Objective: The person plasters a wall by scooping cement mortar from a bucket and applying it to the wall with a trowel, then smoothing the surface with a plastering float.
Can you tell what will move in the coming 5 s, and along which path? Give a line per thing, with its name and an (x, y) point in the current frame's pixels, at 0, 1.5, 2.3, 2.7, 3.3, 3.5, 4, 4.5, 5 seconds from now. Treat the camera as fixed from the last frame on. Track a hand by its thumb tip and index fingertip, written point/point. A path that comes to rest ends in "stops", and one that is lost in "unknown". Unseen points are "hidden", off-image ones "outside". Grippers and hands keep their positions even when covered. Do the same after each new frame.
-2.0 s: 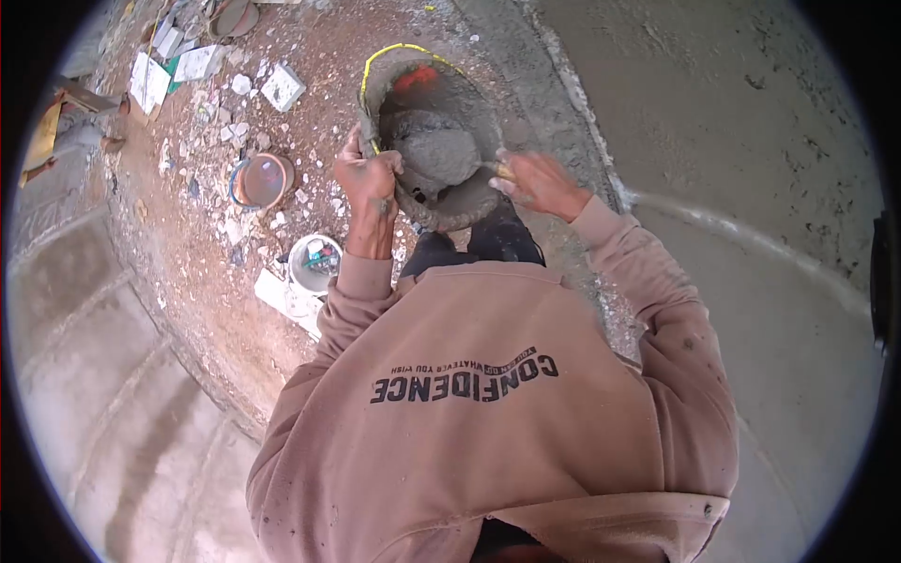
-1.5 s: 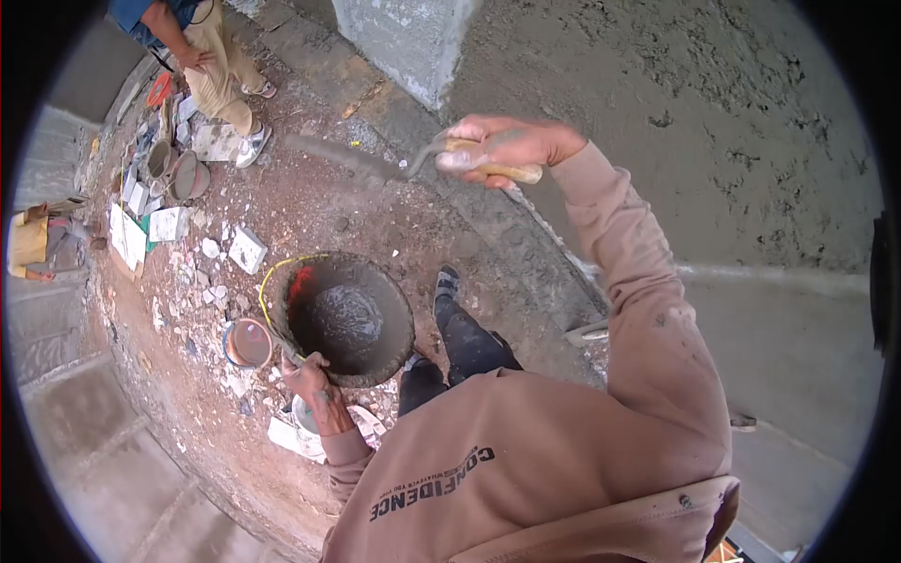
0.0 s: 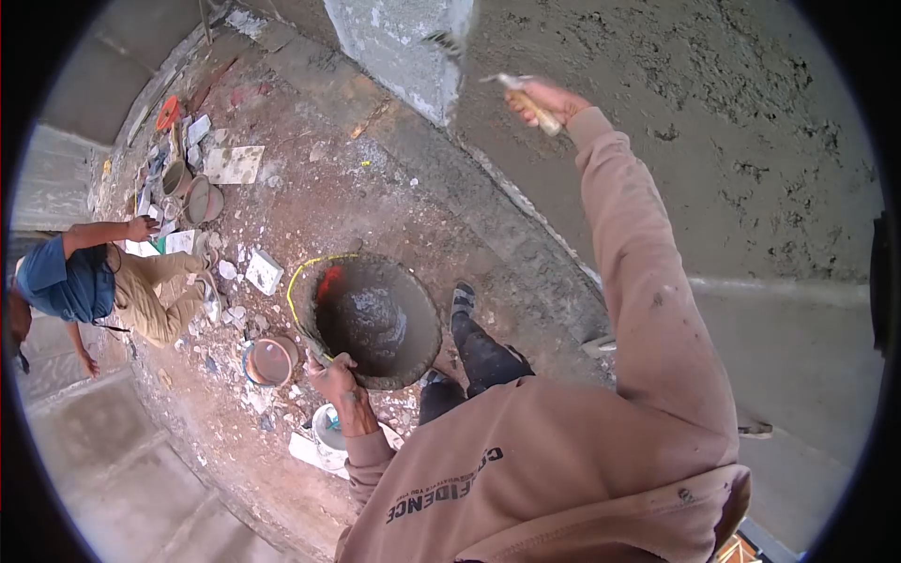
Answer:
mortar bucket with yellow handle: (366, 321) (399, 405) (469, 449) (476, 412) (480, 341) (467, 319) (422, 274) (384, 269) (384, 273)
trowel with wooden handle: (493, 80) (625, 130) (511, 348) (649, 170) (469, 356) (498, 354) (415, 269) stops
long plastering float with white handle: (600, 345) (600, 345) (600, 345) (600, 345) (600, 345) (600, 345) (600, 345) (620, 358) (659, 315)
left hand: (348, 358)/(323, 334) (374, 432)/(348, 414) (433, 453)/(419, 432) (443, 432)/(423, 413) (449, 364)/(436, 359) (441, 339)/(430, 335) (394, 297)/(391, 294) (383, 294)/(377, 292) (463, 209)/(462, 204)
right hand: (509, 86)/(509, 98) (661, 192)/(655, 202) (580, 475)/(586, 449) (700, 224)/(699, 232) (521, 387)/(525, 365) (525, 374)/(526, 358) (592, 319)/(592, 314) (619, 356)/(622, 355) (641, 322)/(647, 322)

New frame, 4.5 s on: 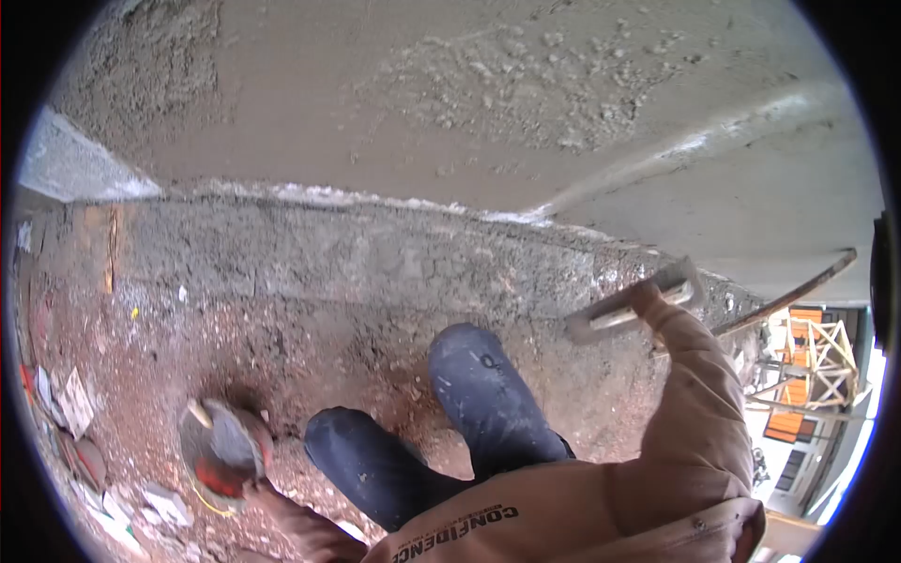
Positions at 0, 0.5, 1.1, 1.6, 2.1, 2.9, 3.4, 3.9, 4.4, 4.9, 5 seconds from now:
long plastering float with white handle: (636, 304) (784, 253) (736, 167) (738, 174) (705, 195) (571, 187) (695, 178) (529, 149) (601, 171) (465, 192) (505, 173)
left hand: (255, 479)/(250, 478) (194, 314)/(199, 300) (254, 277)/(255, 274) (244, 285)/(241, 287) (242, 287)/(240, 287) (242, 285)/(236, 285) (250, 282)/(249, 282) (239, 293)/(236, 291) stops
right hand: (634, 304)/(635, 298) (738, 289)/(735, 270) (737, 148)/(767, 129) (797, 169)/(828, 169) (724, 154)/(770, 147) (538, 180)/(570, 165) (750, 117)/(805, 111) (520, 152)/(528, 119) (630, 95)/(669, 63) (476, 184)/(466, 166) (500, 162)/(500, 134)

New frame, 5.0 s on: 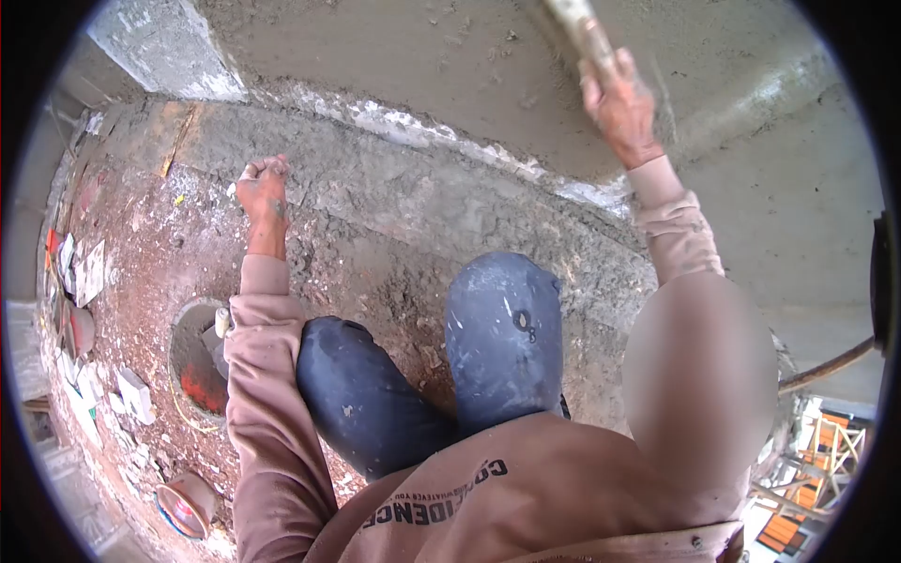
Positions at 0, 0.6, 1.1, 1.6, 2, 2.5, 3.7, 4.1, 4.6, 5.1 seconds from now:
long plastering float with white handle: (588, 35) (485, 114) outside hidden hidden hidden hidden hidden outside (328, 10)
left hand: (278, 162)/(274, 160) (268, 174)/(266, 173) (250, 181)/(245, 182) (223, 150)/(219, 147) (247, 164)/(243, 163) (238, 178)/(235, 176) (228, 186)/(226, 183) (217, 189)/(214, 189) (202, 194)/(199, 192) (189, 194)/(185, 193)
right hand: (586, 70)/(587, 32) (511, 146)/(494, 127) (643, 14)/outside unknown

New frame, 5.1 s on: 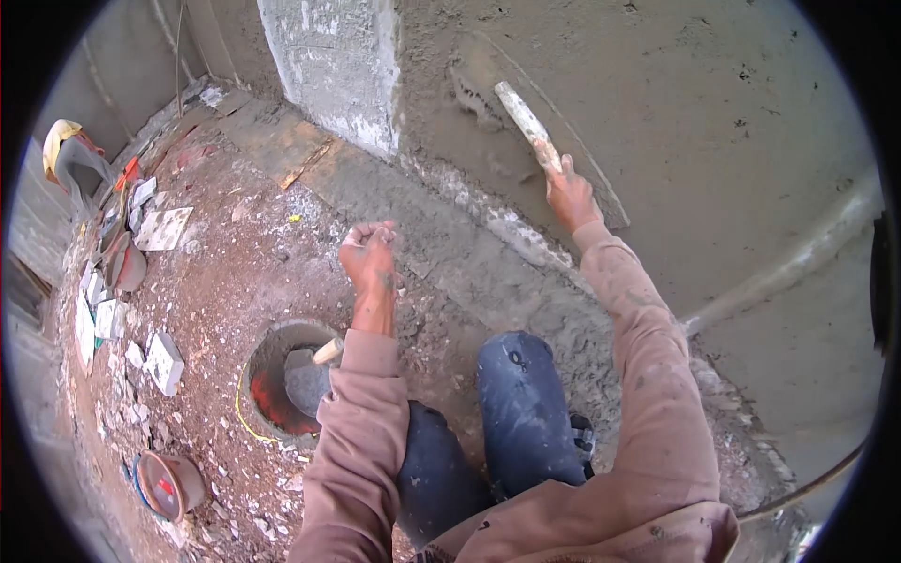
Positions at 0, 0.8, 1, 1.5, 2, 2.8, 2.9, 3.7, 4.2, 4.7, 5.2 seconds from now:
long plastering float with white handle: (535, 134) (701, 31) (634, 61) (537, 213) (654, 297) (396, 49) outside hidden outside outside outside
left hand: (384, 229)/(382, 225) (379, 241)/(377, 245) (384, 244)/(381, 243) (380, 234)/(381, 231) (324, 448)/(319, 450) (67, 344)/(64, 339) (73, 162)/(74, 163) unknown
right hand: (554, 179)/(541, 145) (695, 22)/outside (621, 66)/(626, 41) (555, 234)/(529, 210) (698, 321)/(678, 294) (411, 52)/(530, 114) outside unknown

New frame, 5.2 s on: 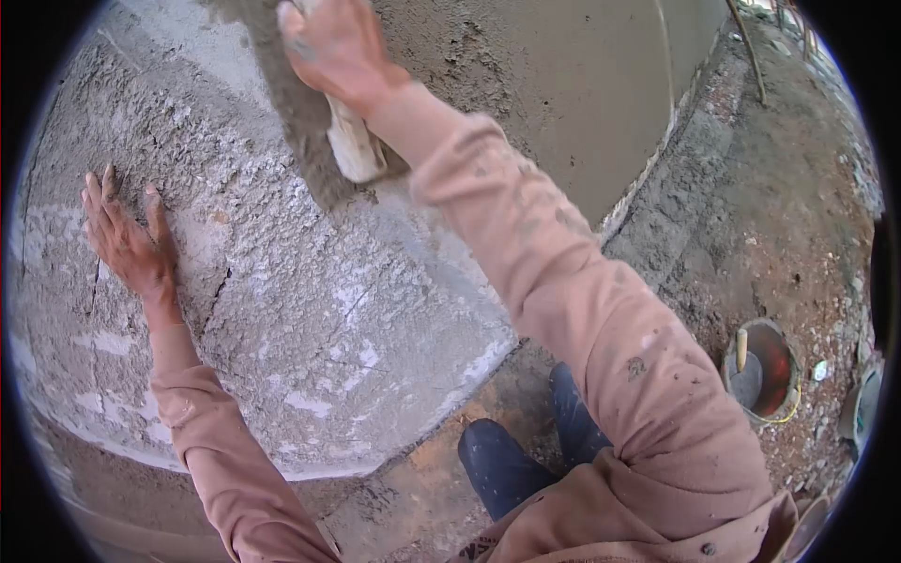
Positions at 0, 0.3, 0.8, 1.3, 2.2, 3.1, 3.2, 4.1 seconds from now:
long plastering float with white handle: (324, 63) (413, 95) (403, 118) (507, 204) (491, 234) (506, 238) (517, 240) (494, 259)
left hand: (151, 181)/(110, 162) (155, 179)/(117, 156) (160, 182)/(112, 162) (152, 194)/(115, 179) (148, 200)/(110, 188) (142, 187)/(104, 174) (134, 189)/(98, 175) (163, 190)/(113, 163)
right hand: (310, 21)/(344, 17) (408, 48)/(425, 52) (383, 90)/(415, 82) (500, 199)/(505, 202) (493, 229)/(495, 229) (509, 238)/(517, 228) (518, 232)/(527, 226) (482, 267)/(481, 273)

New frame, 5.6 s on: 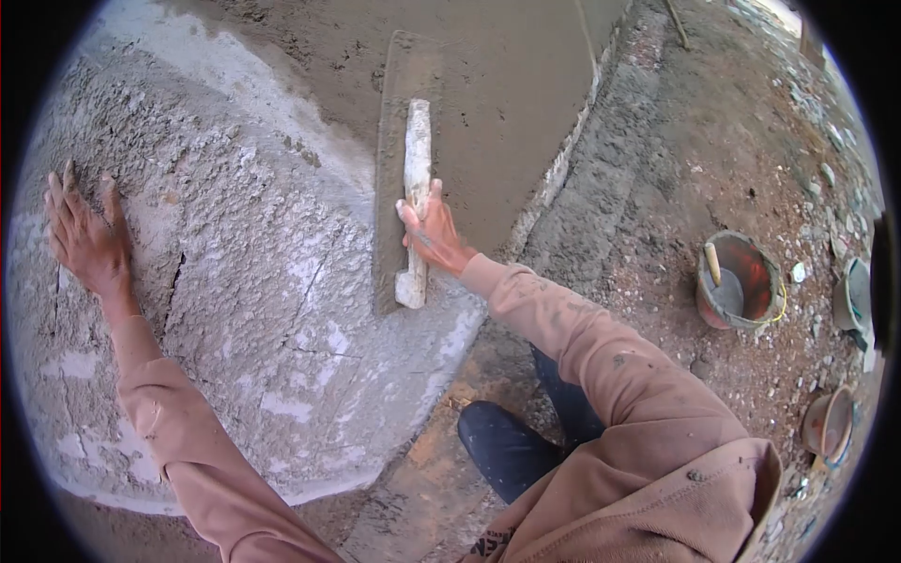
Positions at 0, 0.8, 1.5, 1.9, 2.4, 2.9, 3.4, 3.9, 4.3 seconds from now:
long plastering float with white handle: (412, 176) (416, 179) (355, 176) (391, 196) (364, 163) (316, 111) (411, 236) (411, 129) (457, 209)
left hand: (108, 174)/(64, 157) (110, 182)/(66, 165) (110, 174)/(70, 155) (109, 174)/(70, 158) (106, 173)/(66, 159) (116, 172)/(72, 152) (118, 177)/(65, 166) (121, 176)/(71, 160) (122, 187)/(67, 175)
right hand: (404, 206)/(429, 188) (420, 217)/(441, 192) (386, 226)/(400, 198) (419, 242)/(433, 220) (396, 209)/(412, 179) (304, 115)/(336, 99) (410, 274)/(430, 252) (405, 116)/(425, 114) (448, 225)/(458, 221)

